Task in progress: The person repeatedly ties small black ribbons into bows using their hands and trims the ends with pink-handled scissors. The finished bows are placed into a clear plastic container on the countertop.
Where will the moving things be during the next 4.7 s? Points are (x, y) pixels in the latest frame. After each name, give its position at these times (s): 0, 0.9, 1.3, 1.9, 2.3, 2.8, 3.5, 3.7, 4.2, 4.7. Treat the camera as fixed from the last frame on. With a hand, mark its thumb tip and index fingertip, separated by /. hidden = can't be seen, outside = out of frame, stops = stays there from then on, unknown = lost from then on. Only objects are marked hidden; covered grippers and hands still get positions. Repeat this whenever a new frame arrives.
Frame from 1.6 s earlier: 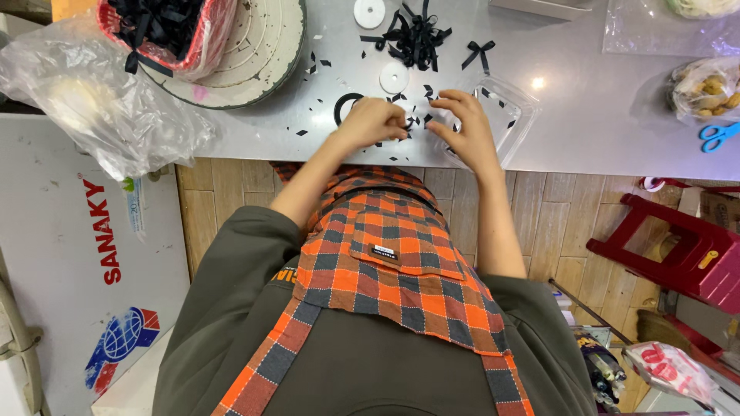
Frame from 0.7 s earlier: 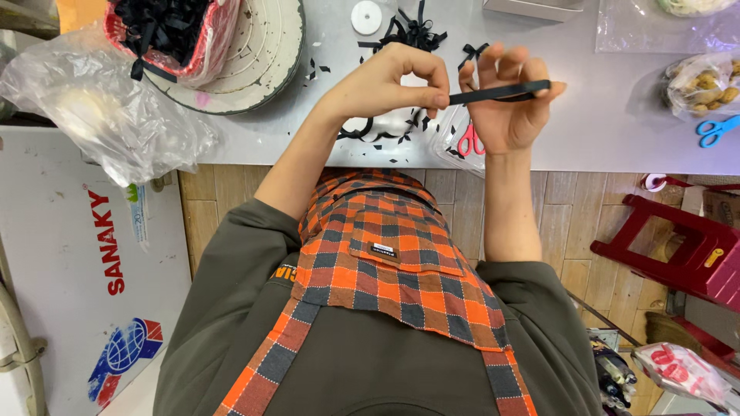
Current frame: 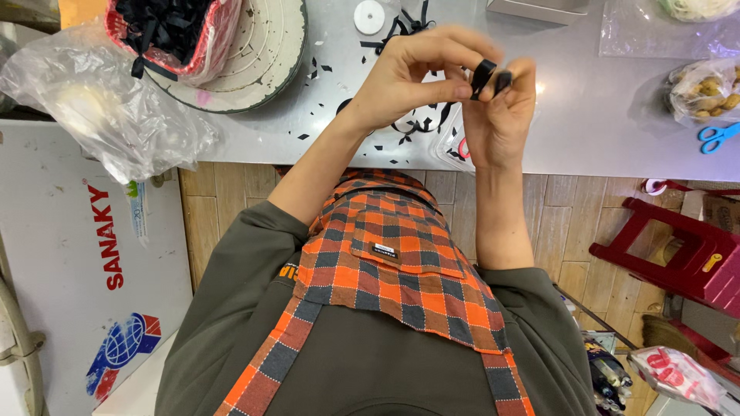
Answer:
black satin ribbon: (486, 79) (475, 95) (484, 85) (500, 87) (490, 88) (492, 95) (497, 90) (496, 86) (511, 90) (500, 104)
left hand: (467, 95)/(480, 72) (467, 110)/(479, 82) (478, 82)/(465, 42) (486, 89)/(474, 60) (480, 91)/(480, 82) (481, 95)/(469, 44) (477, 94)/(466, 46) (478, 95)/(468, 52) (481, 93)/(512, 58) (487, 95)/(494, 76)
right hand: (502, 98)/(502, 83) (489, 98)/(474, 88) (504, 79)/(497, 75) (503, 84)/(523, 87) (492, 93)/(508, 91) (527, 85)/(536, 89) (487, 94)/(496, 91) (493, 87)/(500, 90) (507, 92)/(515, 97) (488, 104)/(508, 106)

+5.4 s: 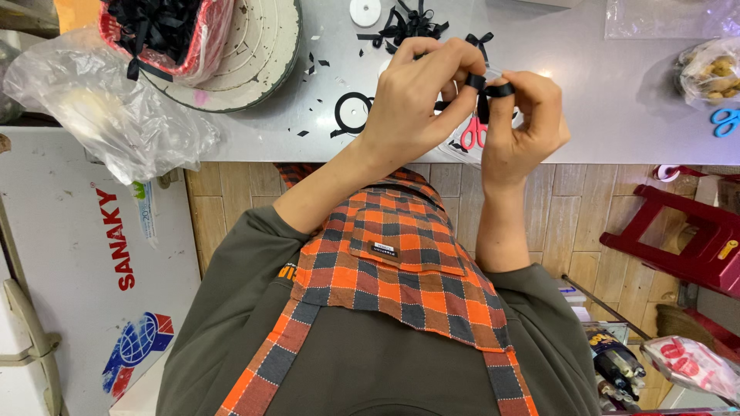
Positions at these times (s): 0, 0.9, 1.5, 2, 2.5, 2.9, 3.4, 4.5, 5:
black satin ribbon: (486, 89) (485, 95) (478, 103) (477, 99) (479, 107) (468, 112) (489, 88) (476, 54) (456, 52)
pink-handled scissors: (473, 132) (473, 132) (473, 132) (473, 132) (473, 132) (473, 132) (473, 132) (472, 126) (488, 143)
left hand: (472, 84)/(476, 75) (462, 110)/(448, 59) (456, 107)/(461, 60) (456, 87)/(461, 70) (457, 103)/(453, 60) (456, 105)/(451, 55) (469, 125)/(463, 75) (461, 110)/(476, 68) (437, 106)/(457, 57)
right hand: (503, 78)/(510, 72) (511, 89)/(524, 86) (513, 95)/(517, 98) (508, 97)/(511, 96) (506, 110)/(514, 130) (515, 114)/(519, 89) (487, 78)/(501, 85) (466, 140)/(488, 125) (484, 174)/(480, 141)

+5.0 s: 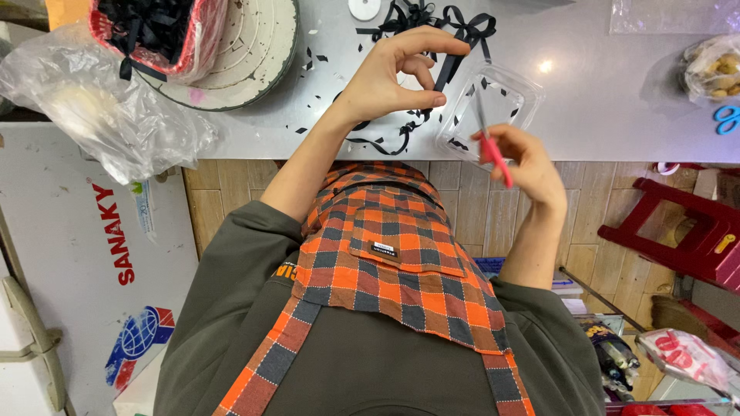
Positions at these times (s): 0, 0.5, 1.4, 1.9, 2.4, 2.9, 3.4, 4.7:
black satin ribbon: (458, 49) (467, 63) (424, 96) (476, 76) (483, 74) (448, 99) (476, 99) (486, 95)
pink-handled scissors: (490, 141) (468, 136) (472, 101) (447, 104) stops
left hand: (439, 103)/(459, 53) (441, 116)/(467, 72) (430, 95)/(432, 57) (473, 72)/(473, 47) (465, 71)/(463, 38) (458, 88)/(464, 50) (444, 98)/(443, 99) (474, 103)/(489, 84)
right hand: (485, 172)/(480, 138) (469, 170)/(456, 135) (463, 130)/(486, 109) (458, 90)/(464, 95) (531, 69)/(524, 57) (461, 108)/(455, 106) (525, 105)/(518, 100) (496, 101)/(484, 92)

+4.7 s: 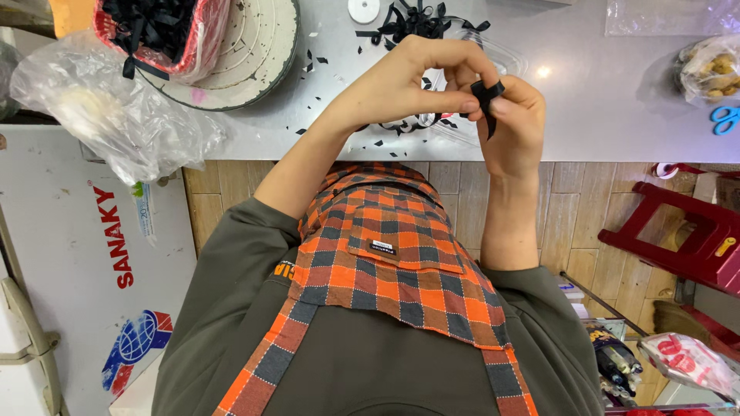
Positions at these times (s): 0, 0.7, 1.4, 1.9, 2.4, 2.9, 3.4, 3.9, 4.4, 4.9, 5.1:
black satin ribbon: (486, 97) (482, 105) (499, 93) (488, 79) (498, 83) (508, 85) (507, 91) (494, 91) (497, 97) stops
left hand: (474, 105)/(489, 86) (477, 93)/(465, 57) (491, 95)/(499, 84) (494, 99)/(486, 40) (484, 100)/(482, 52) (486, 99)/(487, 44) (475, 83)/(498, 65) (477, 76)/(476, 60) (479, 91)/(486, 75) (472, 107)/(466, 62) (474, 98)/(462, 51)
right hand: (496, 103)/(484, 94) (505, 109)/(498, 101) (500, 89)/(516, 90) (519, 87)/(533, 91) (500, 85)/(506, 76) (519, 85)/(521, 83) (512, 93)/(518, 93) (509, 95)/(528, 70) (519, 77)/(515, 73) (527, 86)/(543, 103) (525, 87)/(544, 102)

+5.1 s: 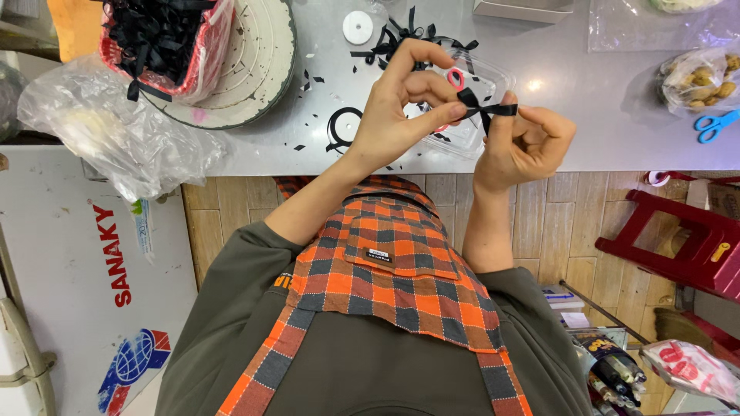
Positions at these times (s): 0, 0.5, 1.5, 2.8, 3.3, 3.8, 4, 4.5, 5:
black satin ribbon: (482, 110) (486, 109) (472, 103) (483, 101) (459, 82) (461, 79) (464, 79) (464, 71) (464, 72)
pink-handled scissors: (457, 86) (457, 86) (457, 86) (457, 86) (449, 111) (446, 132) (452, 117) (479, 115) (480, 118)
clear plastic container: (468, 109) (468, 109) (468, 109) (468, 109) (473, 106) (481, 113) (484, 113) (487, 110) (481, 106)
left hand: (460, 110)/(446, 66) (457, 109)/(473, 78) (459, 92)/(448, 93) (463, 127)/(459, 92) (451, 109)/(436, 90) (449, 103)/(462, 82) (450, 98)/(464, 83) (452, 107)/(462, 86) (455, 116)/(463, 82)
right hand: (510, 98)/(528, 112) (505, 89)/(532, 98) (494, 96)/(521, 111) (483, 91)/(497, 94) (442, 109)/(456, 73) (452, 118)/(452, 104) (448, 118)/(459, 111) (463, 128)/(491, 110) (465, 136)/(494, 122)

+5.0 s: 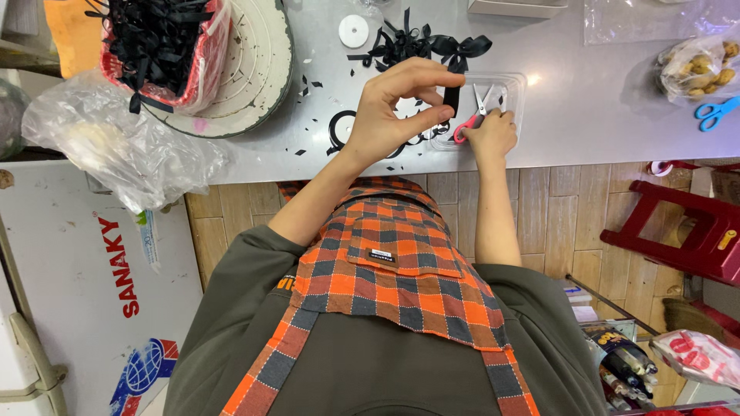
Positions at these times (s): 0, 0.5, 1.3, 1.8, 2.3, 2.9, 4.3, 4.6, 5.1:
black satin ribbon: (456, 72) (454, 71) (445, 75) (443, 79) (427, 84) (413, 113) (408, 102) (423, 85) (442, 120)
pink-handled scissors: (476, 116) (487, 117) (455, 137) (447, 136) (469, 129) (458, 112) stops
left hand: (448, 115)/(455, 82) (448, 117)/(458, 76) (432, 113)/(447, 72) (430, 121)/(446, 80) (419, 113)/(431, 70) (416, 101)/(411, 52) (403, 95)/(403, 88) (419, 114)/(416, 88) (424, 115)/(421, 122)
right hand: (463, 134)/(492, 119) (480, 127)/(496, 113) (449, 172)/(446, 133) (442, 170)/(439, 133) (463, 155)/(465, 120) (430, 126)/(435, 106) (451, 99)/(446, 94) (451, 95)/(470, 67) (449, 117)/(454, 115)

